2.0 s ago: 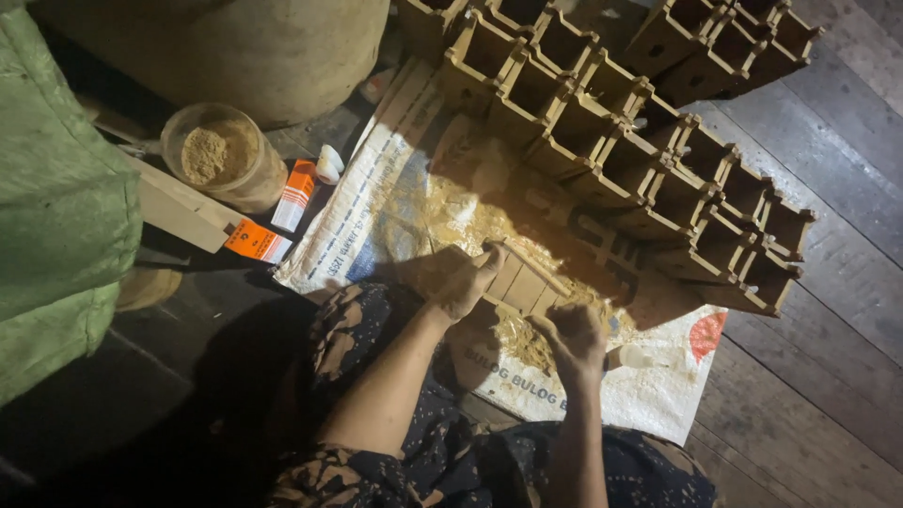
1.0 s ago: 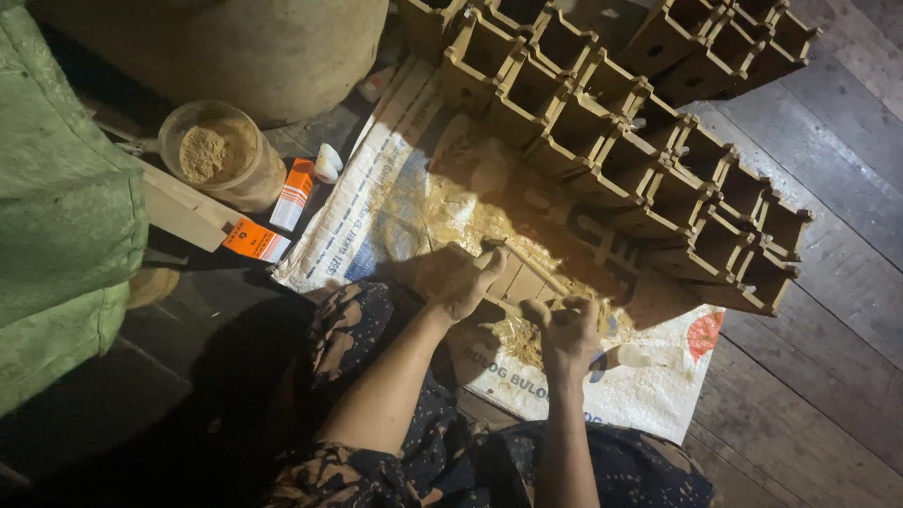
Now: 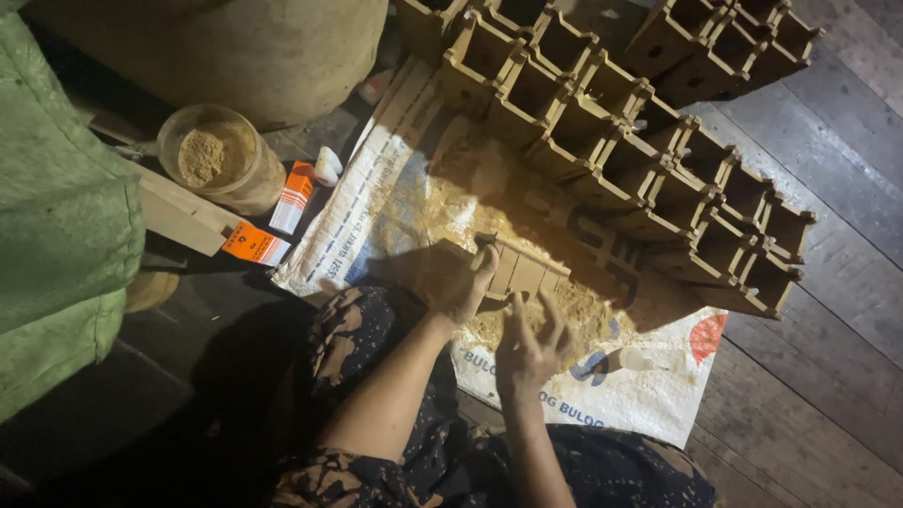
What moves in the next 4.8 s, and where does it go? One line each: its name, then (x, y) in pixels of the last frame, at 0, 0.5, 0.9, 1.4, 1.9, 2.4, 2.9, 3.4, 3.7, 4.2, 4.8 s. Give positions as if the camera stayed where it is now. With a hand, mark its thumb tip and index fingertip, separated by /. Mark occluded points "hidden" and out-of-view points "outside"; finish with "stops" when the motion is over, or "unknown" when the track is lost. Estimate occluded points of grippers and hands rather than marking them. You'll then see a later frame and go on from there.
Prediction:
small wooden box with grooved sides: (522, 275) (526, 275) (521, 270) (528, 276) (530, 277) (531, 276) (532, 282) (532, 286) (532, 294) (533, 301) (533, 302)
left hand: (503, 244)/(505, 247) (514, 251)/(514, 255) (488, 247)/(497, 231) (504, 257)/(497, 290) (514, 261)/(512, 302) (523, 246)/(524, 260) (495, 253)/(502, 302) (492, 254)/(520, 264) (500, 248)/(524, 256) (504, 252)/(524, 260) (503, 261)/(521, 262)
right hand: (513, 305)/(515, 297) (488, 312)/(504, 289) (545, 343)/(555, 331) (529, 299)/(530, 308) (492, 317)/(495, 295) (485, 319)/(496, 295) (535, 331)/(539, 323) (564, 340)/(564, 339) (545, 333)/(557, 330) (541, 336)/(563, 330) (548, 328)/(576, 317)

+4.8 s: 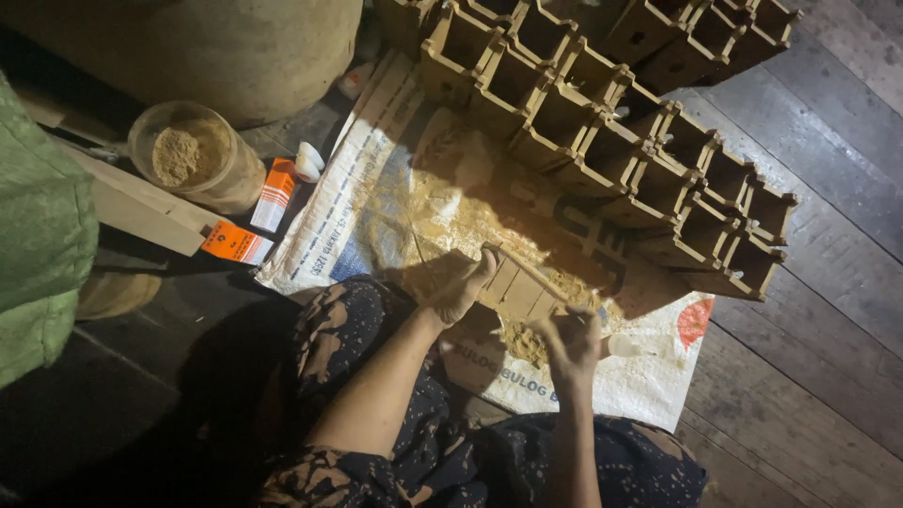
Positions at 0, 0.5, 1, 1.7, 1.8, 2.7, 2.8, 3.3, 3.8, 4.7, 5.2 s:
small wooden box with grooved sides: (519, 291) (517, 288) (515, 278) (513, 271) (513, 268) (517, 292) stops
left hand: (486, 250)/(506, 252) (482, 241)/(503, 249) (491, 235)/(504, 246) (490, 251)/(482, 284) (490, 249)/(475, 283) (489, 249)/(498, 264) (489, 249)/(502, 263) (497, 252)/(502, 258) (488, 248)/(504, 267) (492, 240)/(508, 248) (492, 245)/(509, 276)
right hand: (535, 316)/(562, 304) (553, 314)/(571, 308) (500, 320)/(509, 298) (524, 323)/(525, 316) (537, 331)/(541, 326) (517, 322)/(550, 314) (517, 323)/(553, 315) (515, 323)/(550, 316) (513, 327)/(555, 312) (543, 340)/(548, 338) (521, 318)/(539, 316)

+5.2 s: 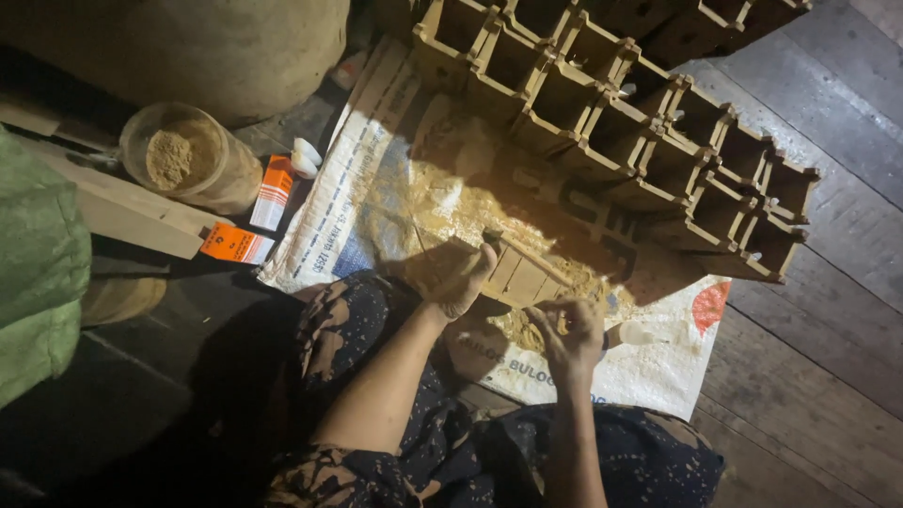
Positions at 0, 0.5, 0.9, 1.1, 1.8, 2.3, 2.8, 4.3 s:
small wooden box with grooved sides: (522, 279) (522, 280) (522, 281) (521, 279) (520, 273) (521, 269) (523, 268) (519, 260)
left hand: (492, 236)/(513, 266) (494, 254)/(500, 273) (498, 238)/(518, 252) (499, 242)/(506, 274) (495, 252)/(494, 267) (496, 257)/(487, 281) (497, 252)/(488, 284) (476, 235)/(478, 269)
right hand: (526, 309)/(545, 305) (529, 301)/(570, 291) (529, 302)/(570, 291) (525, 300)/(569, 285) (566, 311)/(567, 314) (555, 305)/(556, 313) (507, 304)/(508, 293) (611, 331)/(657, 351)

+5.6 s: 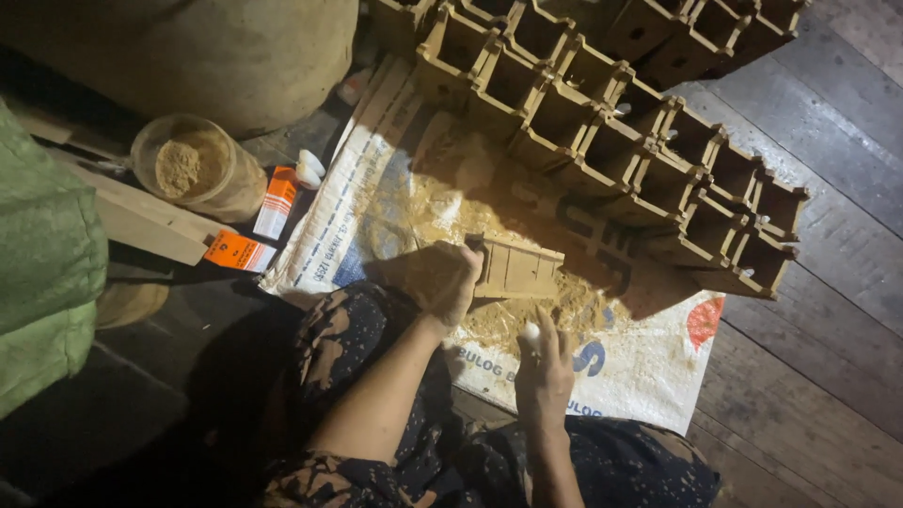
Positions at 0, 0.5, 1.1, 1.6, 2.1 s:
small white glue bottle: (532, 339) (519, 334) (502, 332) stops
left hand: (475, 246)/(507, 263) (444, 247)/(446, 260) (471, 249)/(475, 289) (473, 248)/(479, 283) (478, 247)/(479, 287)
right hand: (524, 341)/(536, 311) (511, 336)/(526, 324) (498, 330)/(506, 315) stops

